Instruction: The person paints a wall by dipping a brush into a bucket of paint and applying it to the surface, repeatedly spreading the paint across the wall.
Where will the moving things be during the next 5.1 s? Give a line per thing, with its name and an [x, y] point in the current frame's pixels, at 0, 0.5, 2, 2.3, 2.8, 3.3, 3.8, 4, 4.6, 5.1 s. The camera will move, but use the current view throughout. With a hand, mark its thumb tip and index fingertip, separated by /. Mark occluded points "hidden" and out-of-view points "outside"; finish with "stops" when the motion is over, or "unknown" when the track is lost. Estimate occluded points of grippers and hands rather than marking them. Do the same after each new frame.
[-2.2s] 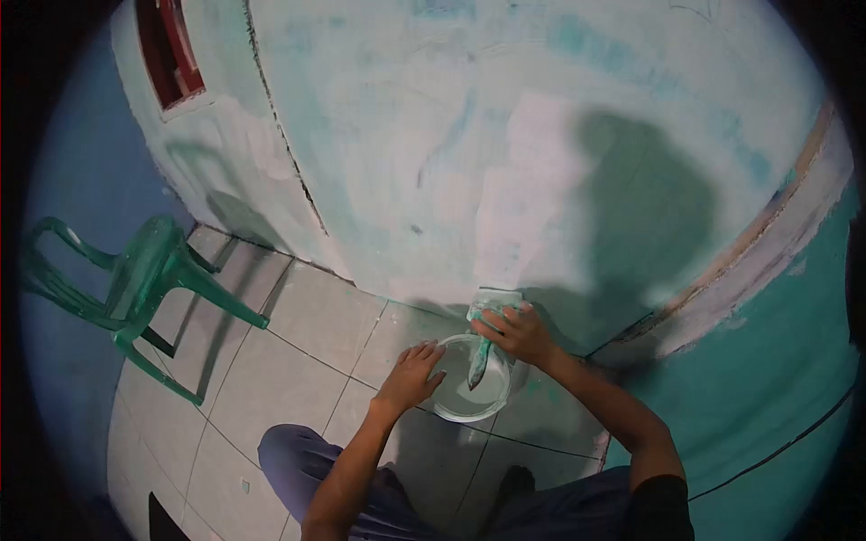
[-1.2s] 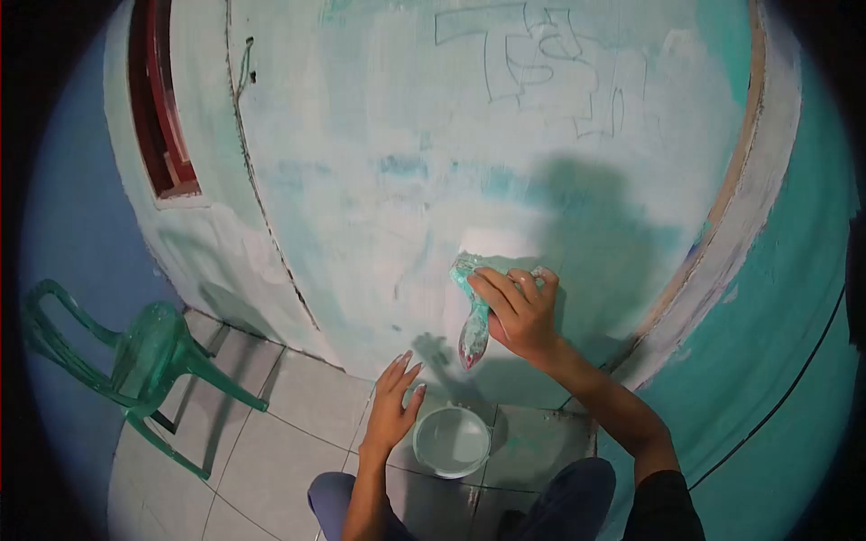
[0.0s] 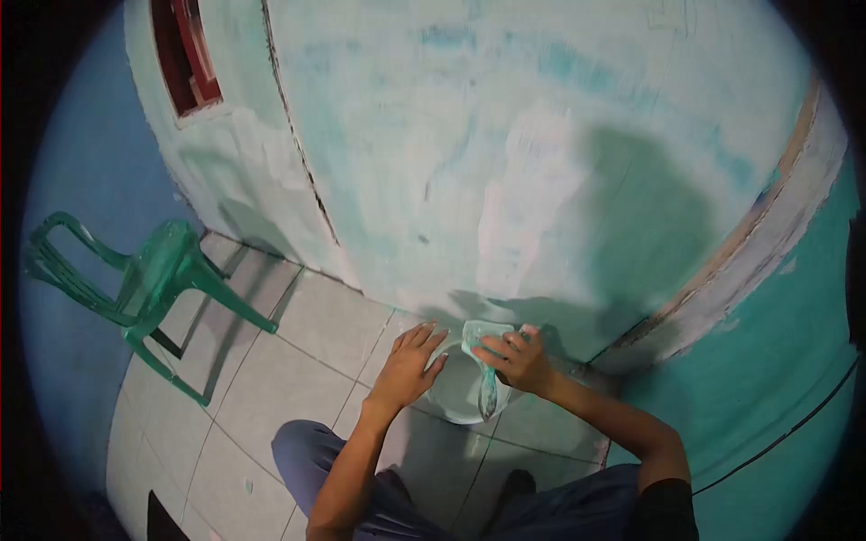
wide paintbrush with green paint-stained handle: [489, 365] [476, 397] [478, 375] [439, 331] [412, 297] [411, 276] [413, 283] [410, 290] [411, 286] [407, 293]
left hand: [443, 357]/[443, 328] [433, 392]/[433, 358] [439, 369]/[447, 349] [375, 322]/[368, 279] [367, 328]/[363, 297] unknown
right hand: [492, 352]/[474, 345] [480, 398]/[463, 392] [474, 369]/[457, 361] [442, 328]/[421, 318] [421, 294]/[401, 275] [422, 276]/[402, 256] [424, 281]/[402, 261] [422, 288]/[400, 269] [422, 283]/[401, 263] [418, 289]/[398, 272]

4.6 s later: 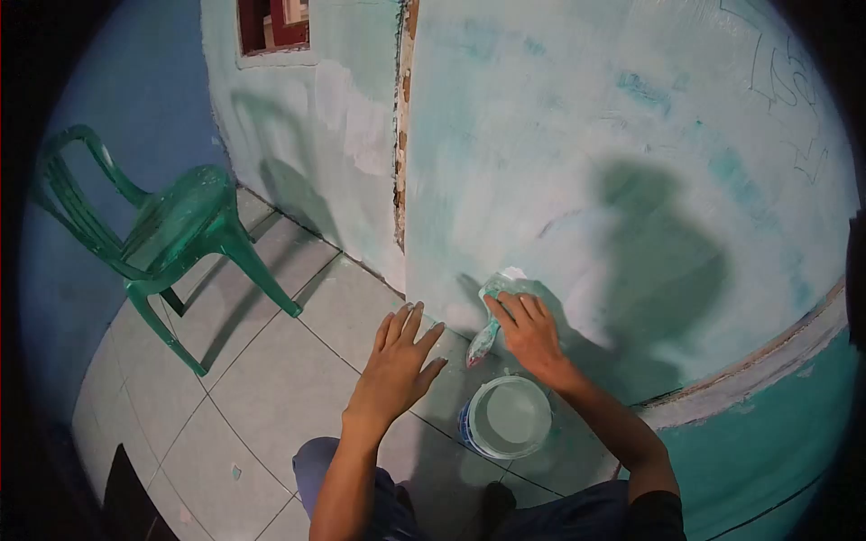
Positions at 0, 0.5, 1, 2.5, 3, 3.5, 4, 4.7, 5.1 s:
wide paintbrush with green paint-stained handle: [494, 319] [490, 327] [525, 297] [584, 270] [556, 273] [554, 252] [544, 261] [540, 269] [558, 260]
right hand: [505, 318]/[491, 294] [500, 325]/[486, 303] [539, 294]/[519, 271] [567, 249]/[590, 264] [538, 257]/[558, 261] [548, 255]/[558, 236] [554, 269]/[542, 244] [541, 278]/[530, 251] [558, 268]/[545, 239]

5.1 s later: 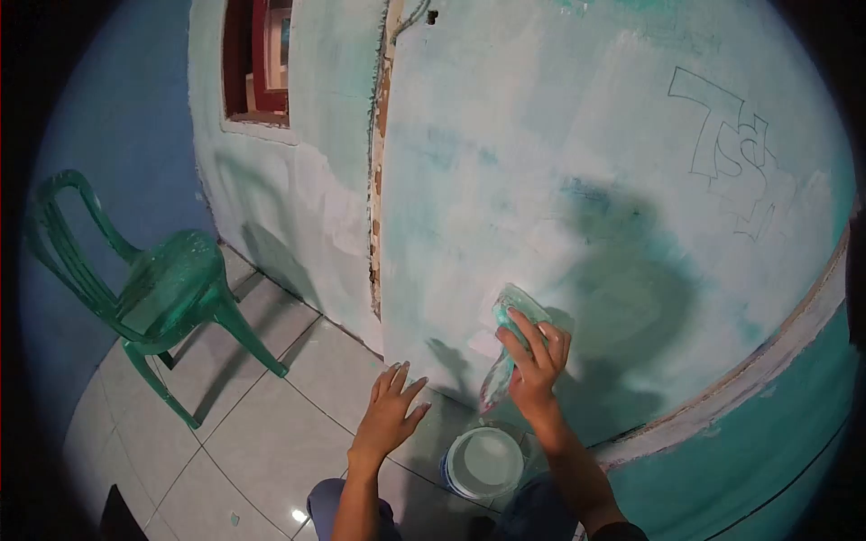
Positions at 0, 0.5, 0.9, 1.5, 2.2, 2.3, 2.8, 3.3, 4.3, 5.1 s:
wide paintbrush with green paint-stained handle: [511, 341] [483, 344] [538, 309] [516, 331] [503, 360] [504, 359] [521, 320] [558, 273] [562, 280] [572, 296]
right hand: [513, 346]/[499, 326] [489, 345]/[477, 329] [536, 304]/[530, 289] [523, 334]/[506, 317] [509, 355]/[489, 340] [512, 354]/[492, 338] [533, 317]/[512, 300] [578, 261]/[556, 237] [572, 277]/[553, 254] [583, 286]/[563, 264]

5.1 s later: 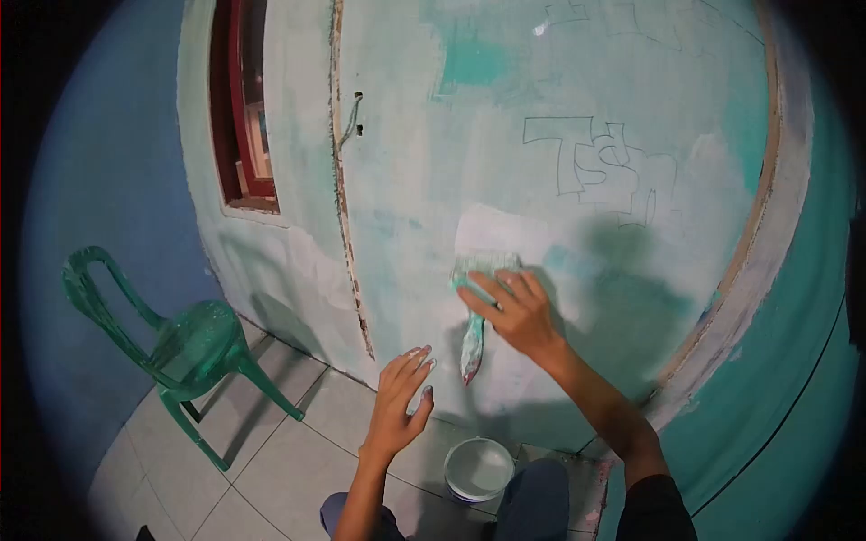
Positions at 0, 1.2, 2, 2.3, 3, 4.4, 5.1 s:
wide paintbrush with green paint-stained handle: [479, 308] [384, 252] [403, 350] [393, 316] [431, 384] [487, 476] [484, 470]
left hand: [428, 389]/[434, 359] [351, 369]/[341, 343] [357, 379]/[352, 350] [358, 382]/[356, 354] [393, 396]/[399, 368] [450, 489]/[449, 454] [449, 489]/[449, 454]
right hand: [488, 301]/[465, 288] [397, 253]/[368, 238] [412, 342]/[393, 330] [403, 311]/[376, 295] [444, 383]/[425, 366] [493, 483]/[482, 479] [493, 473]/[481, 472]

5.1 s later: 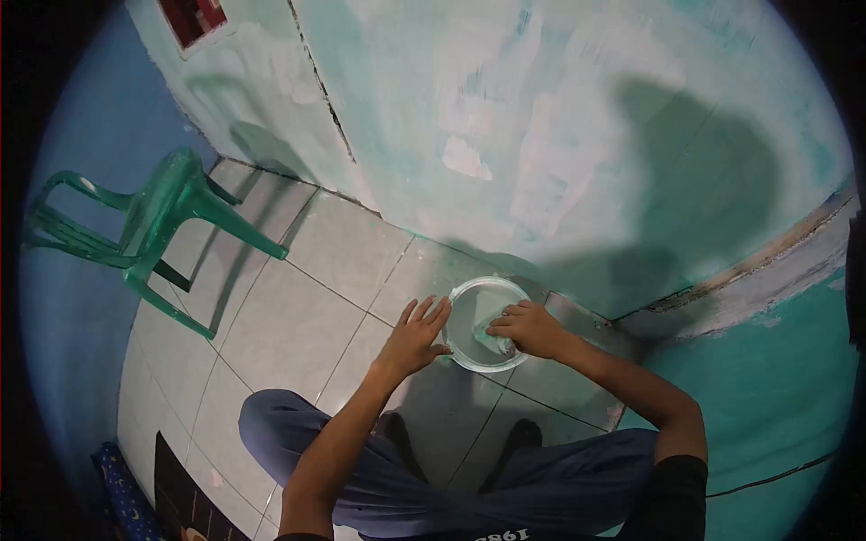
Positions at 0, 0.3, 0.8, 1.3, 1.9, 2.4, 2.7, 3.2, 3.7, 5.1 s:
wide paintbrush with green paint-stained handle: [495, 329] [513, 353] [515, 349] [517, 354] [509, 354] [509, 361] [508, 362] [570, 130] hidden hidden
left hand: [446, 352]/[449, 299] [446, 350]/[449, 297] [445, 351]/[450, 298] [455, 358]/[458, 306] [456, 356]/[454, 310] [456, 356]/[457, 306] [459, 346]/[463, 298] [407, 149]/[390, 76] unknown
right hand: [507, 335]/[491, 332] [519, 362]/[506, 358] [520, 359]/[499, 350] [522, 365]/[500, 357] [512, 368]/[490, 356] [511, 370]/[490, 354] [513, 367]/[490, 355] [557, 127]/[524, 91] unknown

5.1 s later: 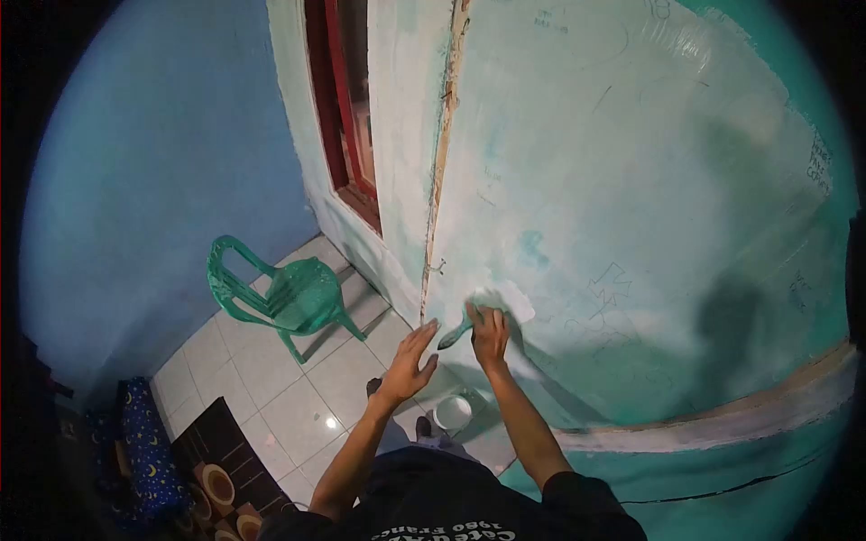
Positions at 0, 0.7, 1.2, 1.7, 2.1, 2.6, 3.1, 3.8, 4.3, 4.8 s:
wide paintbrush with green paint-stained handle: [468, 319] [473, 293] [461, 294] [470, 299] [475, 309] [483, 307] [472, 325] [469, 316] [454, 292] [490, 332]
left hand: [436, 356]/[435, 321] [425, 336]/[427, 313] [413, 310]/[415, 287] [421, 296]/[430, 271] [435, 302]/[442, 276] [444, 324]/[449, 298] [430, 345]/[431, 322] [403, 348]/[401, 327] [416, 326]/[414, 303] [417, 332]/[415, 303]
right hand: [481, 316]/[467, 297] [479, 296]/[469, 278] [473, 300]/[461, 274] [488, 300]/[477, 275] [496, 304]/[483, 285] [503, 304]/[490, 288] [491, 323]/[479, 308] [483, 313]/[472, 303] [467, 291]/[452, 274] [507, 323]/[492, 301]

